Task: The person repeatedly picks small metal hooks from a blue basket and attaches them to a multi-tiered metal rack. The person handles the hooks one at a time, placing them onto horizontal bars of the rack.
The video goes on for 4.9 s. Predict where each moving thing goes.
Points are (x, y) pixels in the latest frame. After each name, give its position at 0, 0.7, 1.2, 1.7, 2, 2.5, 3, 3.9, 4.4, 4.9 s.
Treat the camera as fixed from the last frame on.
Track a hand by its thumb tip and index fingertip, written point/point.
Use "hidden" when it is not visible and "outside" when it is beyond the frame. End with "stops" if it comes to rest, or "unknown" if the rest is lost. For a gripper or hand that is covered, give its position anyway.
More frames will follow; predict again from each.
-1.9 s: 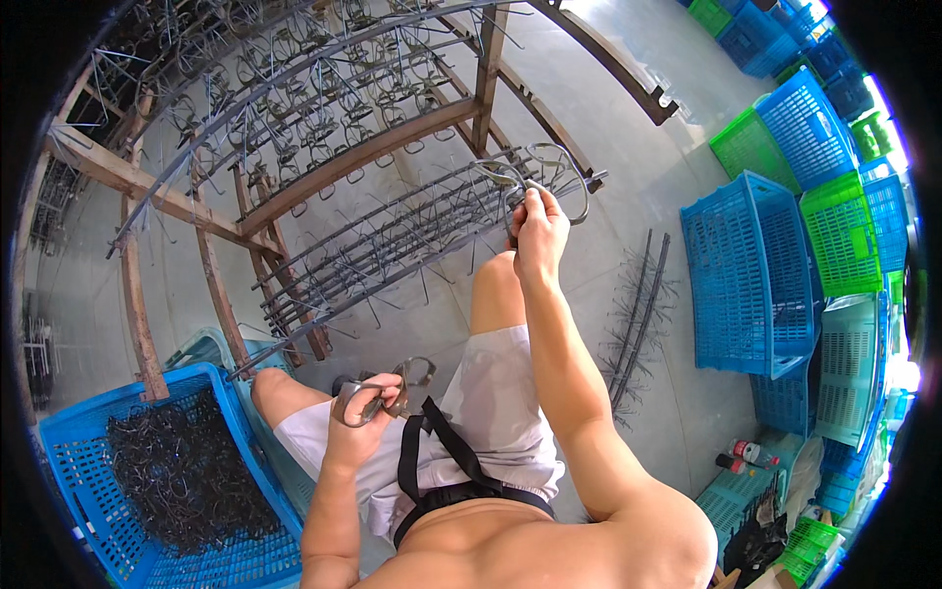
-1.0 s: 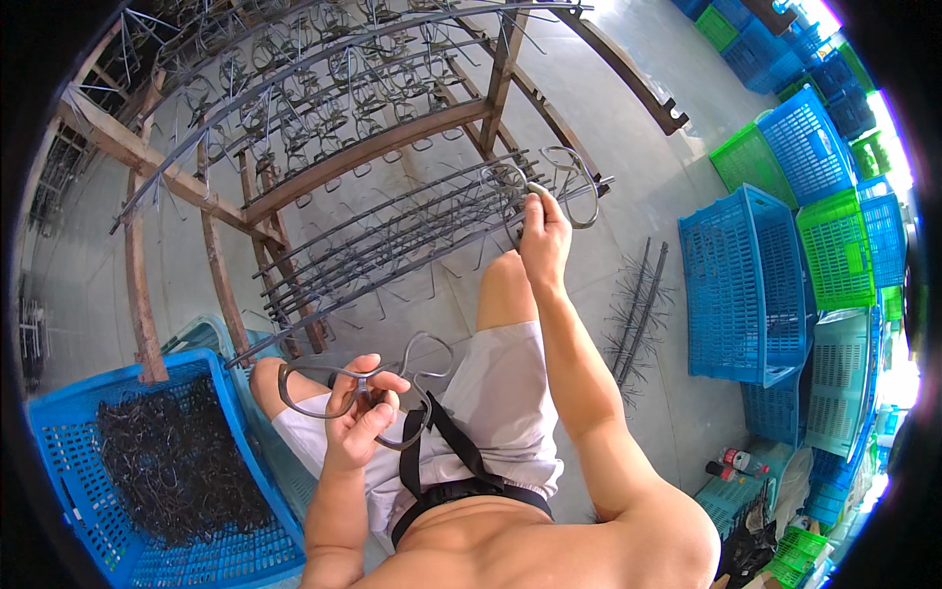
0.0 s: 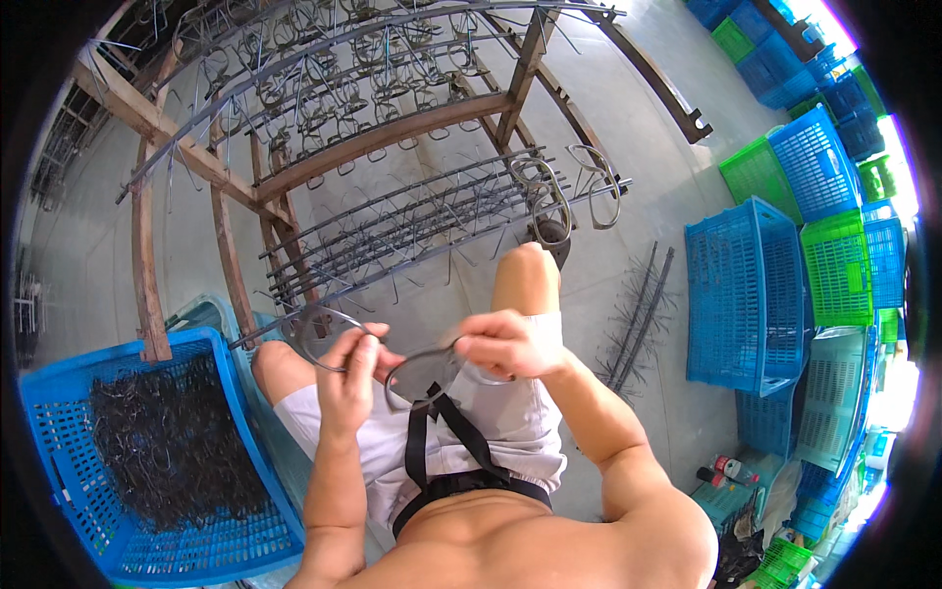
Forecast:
dark eyeglass frame: (439, 368) (488, 218) (462, 229) (461, 224) (473, 222) stops
dark eyeglass frame: (336, 342) (361, 343) (375, 340) (389, 346) (392, 345) (428, 268) (415, 237) (400, 250) (416, 242) (406, 246)
left hand: (369, 339)/(383, 330) (381, 360)/(373, 354) (395, 359)/(385, 351) (395, 361)/(393, 351) (401, 357)/(397, 346) (352, 326)/(354, 312) (207, 423)/(199, 426) (204, 430)/(202, 433) (184, 424)/(179, 422) (210, 476)/(165, 459)
right hand: (471, 325)/(461, 338) (512, 218)/(503, 203) (480, 228)/(478, 212) (479, 223)/(479, 208) (494, 224)/(493, 207) (446, 264)/(444, 244) (439, 233)/(424, 234) (418, 250)/(419, 229) (428, 241)/(430, 223) (269, 415)/(269, 395)

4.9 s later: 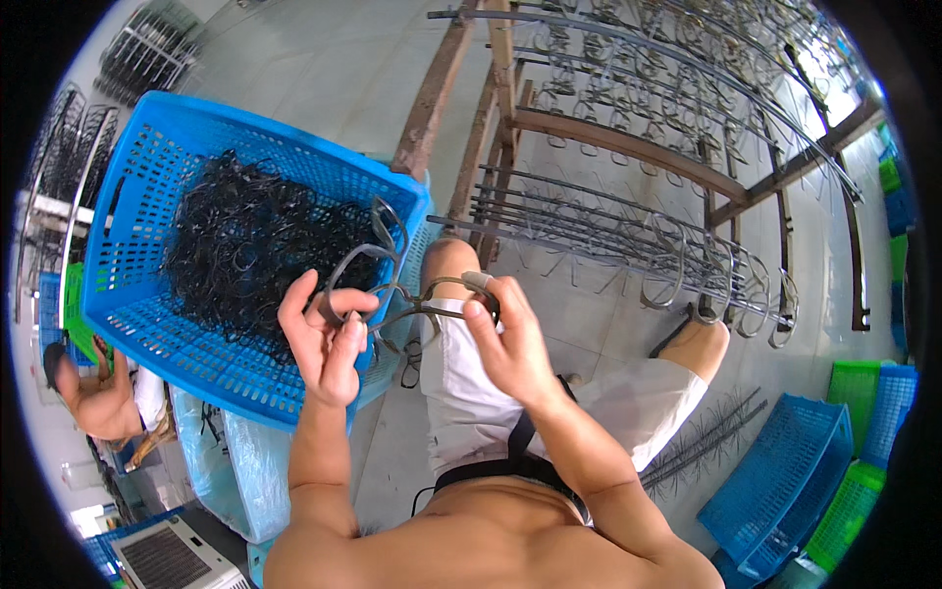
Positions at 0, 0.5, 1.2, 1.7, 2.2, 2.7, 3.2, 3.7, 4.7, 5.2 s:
dark eyeglass frame: (434, 305) (564, 280) (613, 244) (607, 240) (585, 237) (604, 245) stops
dark eyeglass frame: (368, 258) (499, 354) (433, 310) (453, 319) (444, 297) (419, 297) (506, 262) (521, 318) (548, 234) (537, 232)
dark eyeglass frame: hidden hidden (460, 354) (468, 379) (459, 386) (489, 300) stops
left hand: (350, 320)/(305, 268) (521, 382)/(522, 369) (398, 332)/(396, 296) (411, 325)/(417, 314) (423, 322)/(419, 312) (409, 306)/(420, 306) (501, 322)/(503, 315) (476, 306)/(487, 294) (509, 229)/(517, 226) (498, 229)/(508, 231)
right hand: (467, 307)/(475, 289) (546, 314)/(527, 316) (624, 254)/(626, 244) (626, 247)/(612, 242) (594, 241)/(607, 227) (606, 255)/(621, 241) (535, 285)/(533, 267) (552, 286)/(602, 234) (565, 231)/(570, 223) (548, 234)/(555, 220)

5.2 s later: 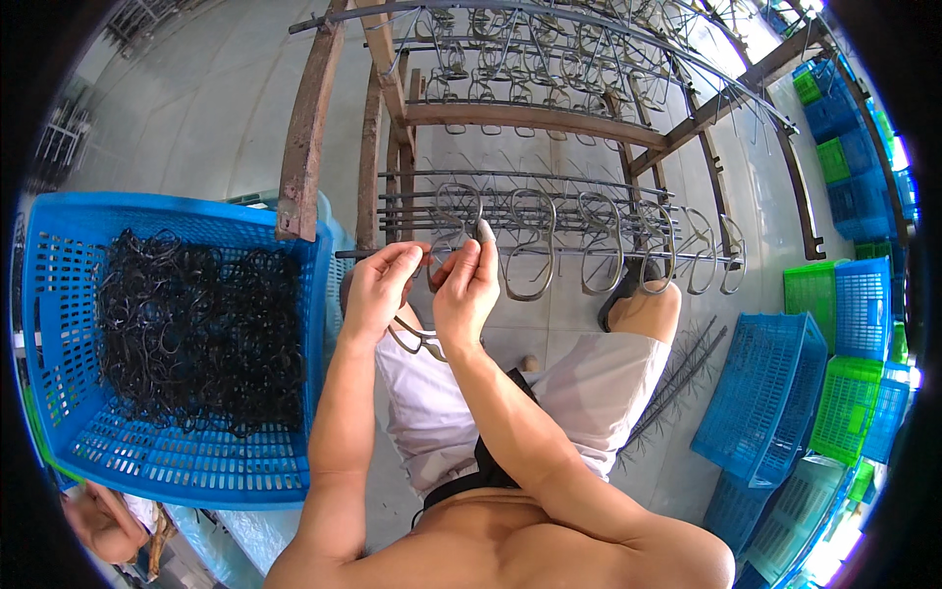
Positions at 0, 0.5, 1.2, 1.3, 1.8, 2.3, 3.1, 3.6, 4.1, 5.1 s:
dark eyeglass frame: (455, 236) (445, 237) (438, 232) (437, 232) (454, 237) (455, 273) stops
dark eyeglass frame: (419, 342) (419, 342) (419, 342) (419, 342) (419, 342) (410, 393) (621, 345) (687, 320) (775, 292) (731, 261)
left hand: (412, 250)/(424, 248) (417, 252)/(426, 258) (415, 240)/(419, 254) (413, 241)/(416, 254) (433, 254)/(435, 263) (321, 311)/(343, 332) (436, 265)/(399, 246) (448, 241)/(434, 241) (263, 339)/(262, 344) (246, 314)/(247, 318)
right hand: (468, 242)/(472, 224) (445, 248)/(457, 225) (445, 240)/(456, 216) (443, 240)/(455, 216) (461, 254)/(466, 243) (476, 353)/(483, 341) (630, 340)/(621, 314) (706, 335)/(700, 325) (774, 313)/(769, 311) (732, 269)/(729, 261)

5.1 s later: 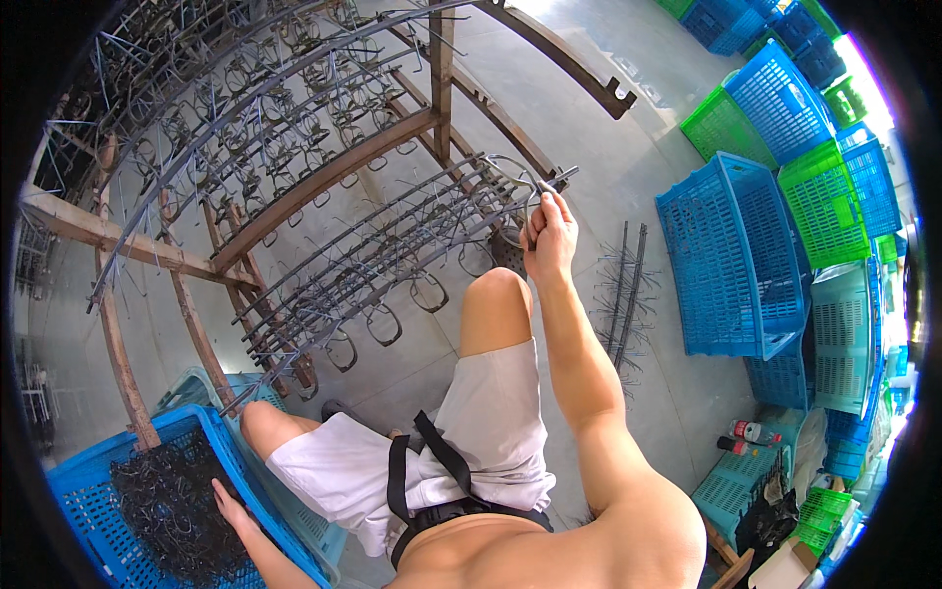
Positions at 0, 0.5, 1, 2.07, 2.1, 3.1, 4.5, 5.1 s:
dark eyeglass frame: (518, 199) (492, 206) (489, 200) (499, 205) stops
dark eyeglass frame: hidden hidden hidden (278, 423) (284, 416) (468, 225) (444, 235) (455, 233)
dark eyeglass frame: hidden hidden hidden hidden hidden (399, 410) (399, 406) (420, 404)
dark eyeglass frame: hidden hidden hidden hidden hidden (385, 454) (385, 460) (352, 447)
dark eyeglass frame: hidden hidden hidden hidden hidden (382, 463) (383, 470) (351, 457)
left hand: (209, 481)/(217, 481) (208, 488)/(211, 484) (184, 503)/(187, 495) (293, 468)/(286, 464) (312, 463)/(303, 456) (357, 449)/(365, 436) (355, 442)/(367, 429) (318, 439)/(353, 424)
right hand: (547, 195)/(538, 191) (504, 210)/(504, 196) (512, 203)/(510, 189) (298, 464)/(299, 447) (304, 453)/(305, 438) (484, 226)/(475, 221) (456, 231)/(456, 217) (422, 385)/(413, 380)

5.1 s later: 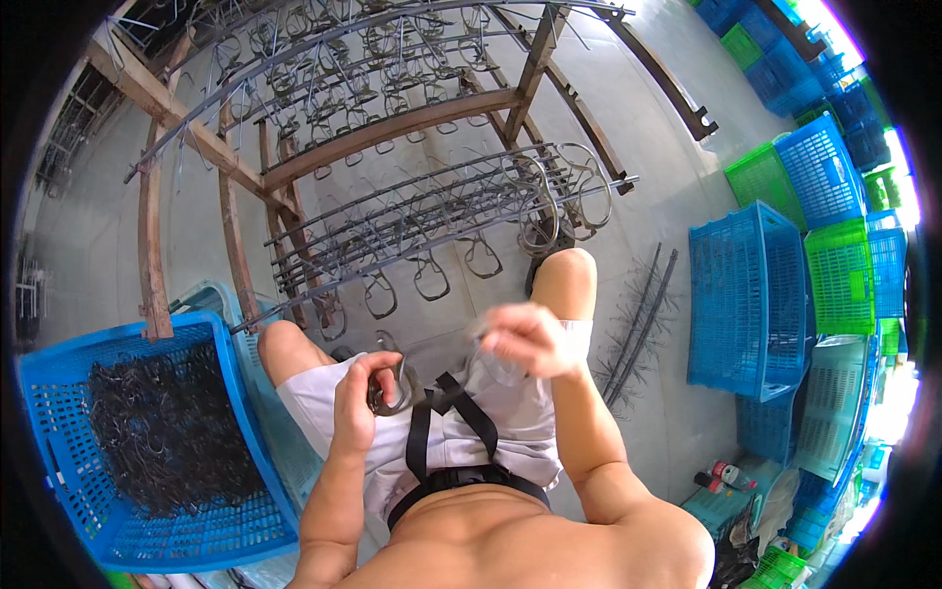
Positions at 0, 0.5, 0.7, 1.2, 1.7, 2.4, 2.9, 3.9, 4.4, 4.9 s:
dark eyeglass frame: (483, 346) (486, 213) (478, 215) (446, 217) (460, 216) (471, 221) stops
dark eyeglass frame: (391, 383) (394, 398) (396, 383) (379, 351) (398, 360) (421, 367) (419, 279) (400, 242) stops
dark eyeglass frame: (387, 393) (387, 392) (383, 386) (379, 401) (387, 414) (368, 400) (372, 387) (331, 362) (327, 352) (341, 288)
left hand: (359, 366)/(395, 360) (367, 367)/(383, 365) (380, 378)/(383, 364) (384, 389)/(384, 380) (382, 400)/(371, 368) (358, 380)/(351, 357) (350, 377)/(355, 351) (322, 366)/(337, 363) (340, 372)/(333, 358) (323, 331)/(309, 312)
right hand: (487, 329)/(476, 323) (504, 216)/(501, 203) (497, 211)/(491, 200) (462, 219)/(465, 205) (476, 213)/(478, 199) (470, 265)/(492, 229) (427, 307)/(433, 272) (410, 239)/(411, 224) (410, 244)/(420, 224) (370, 301)/(365, 281)

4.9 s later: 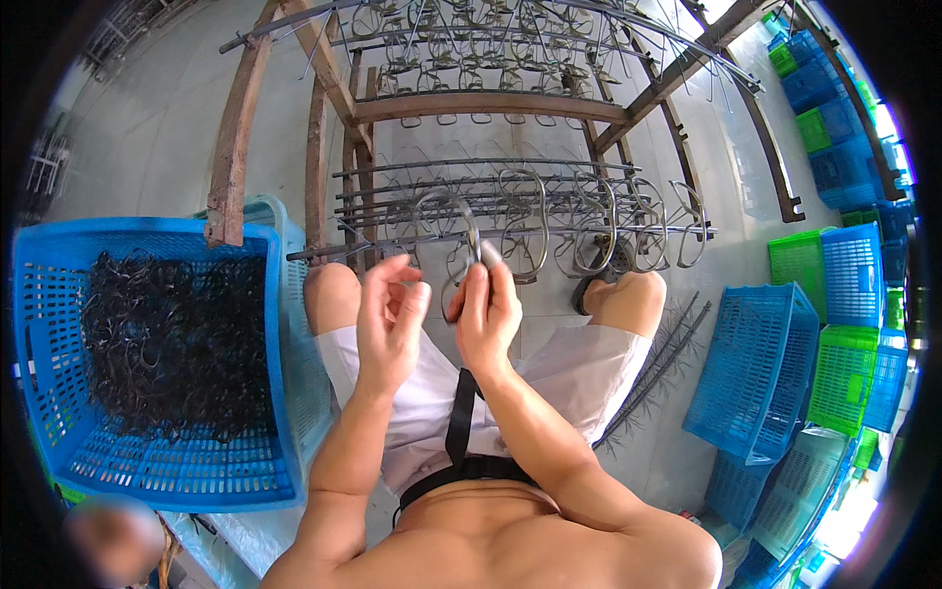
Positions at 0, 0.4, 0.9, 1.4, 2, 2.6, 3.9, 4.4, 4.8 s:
dark eyeglass frame: (453, 247) (458, 221) (453, 223) (439, 227) stops
dark eyeglass frame: hidden hidden hidden hidden hidden (281, 317) (355, 280) (388, 237) (379, 233)
dark eyeglass frame: hidden hidden hidden hidden hidden (278, 341) (310, 322) (327, 271) (338, 268)
left hand: (421, 287)/(408, 263) (389, 259)/(383, 242) (280, 287)/(274, 275) (244, 314)/(223, 320) (196, 328)/(189, 328) (307, 378)/(310, 373) (339, 346)/(327, 337) (337, 266)/(340, 258) (340, 261)/(347, 255)
right hand: (476, 270)/(475, 247) (475, 225)/(473, 210) (472, 226)/(460, 220) (451, 232)/(464, 211) (445, 262)/(479, 222) (291, 321)/(288, 322) (361, 327)/(363, 287) (399, 252)/(409, 228) (393, 245)/(400, 222)

